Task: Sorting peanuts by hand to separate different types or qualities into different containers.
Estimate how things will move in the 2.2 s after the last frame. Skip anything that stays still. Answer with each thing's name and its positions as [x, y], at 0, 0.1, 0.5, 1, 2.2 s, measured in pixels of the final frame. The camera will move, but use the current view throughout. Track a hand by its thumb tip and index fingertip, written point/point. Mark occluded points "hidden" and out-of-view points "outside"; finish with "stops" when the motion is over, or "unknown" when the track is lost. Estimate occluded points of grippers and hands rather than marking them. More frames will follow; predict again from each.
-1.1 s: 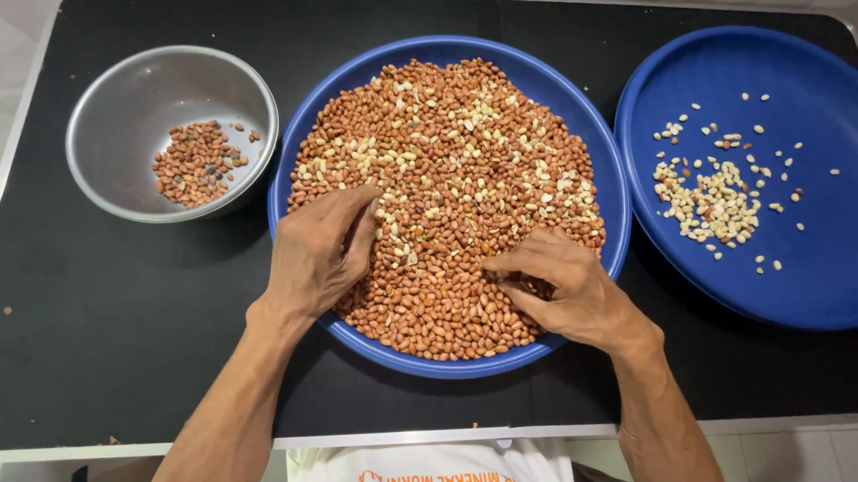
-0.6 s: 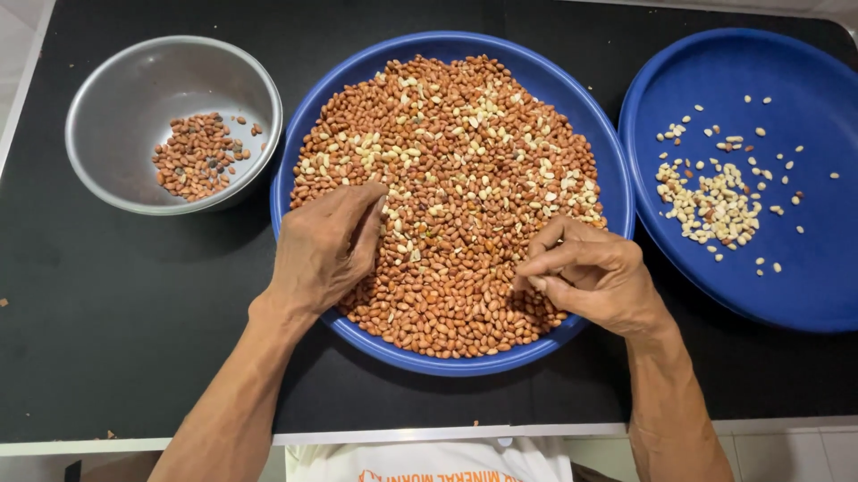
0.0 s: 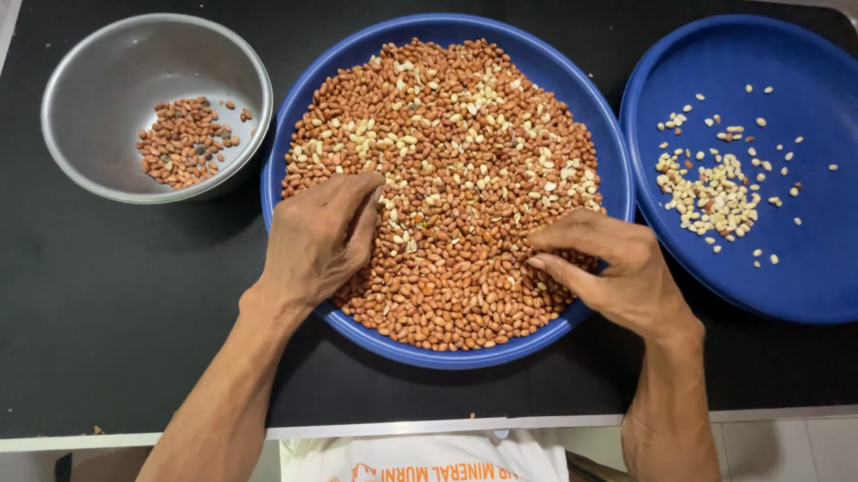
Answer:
pale peeled peanut: [531, 254] [535, 272] [535, 280] [716, 187] hidden
right hand: [531, 262]/[526, 248] [539, 276]/[531, 262] [541, 290]/[535, 282] [705, 196]/[715, 177] [541, 289]/[540, 286]

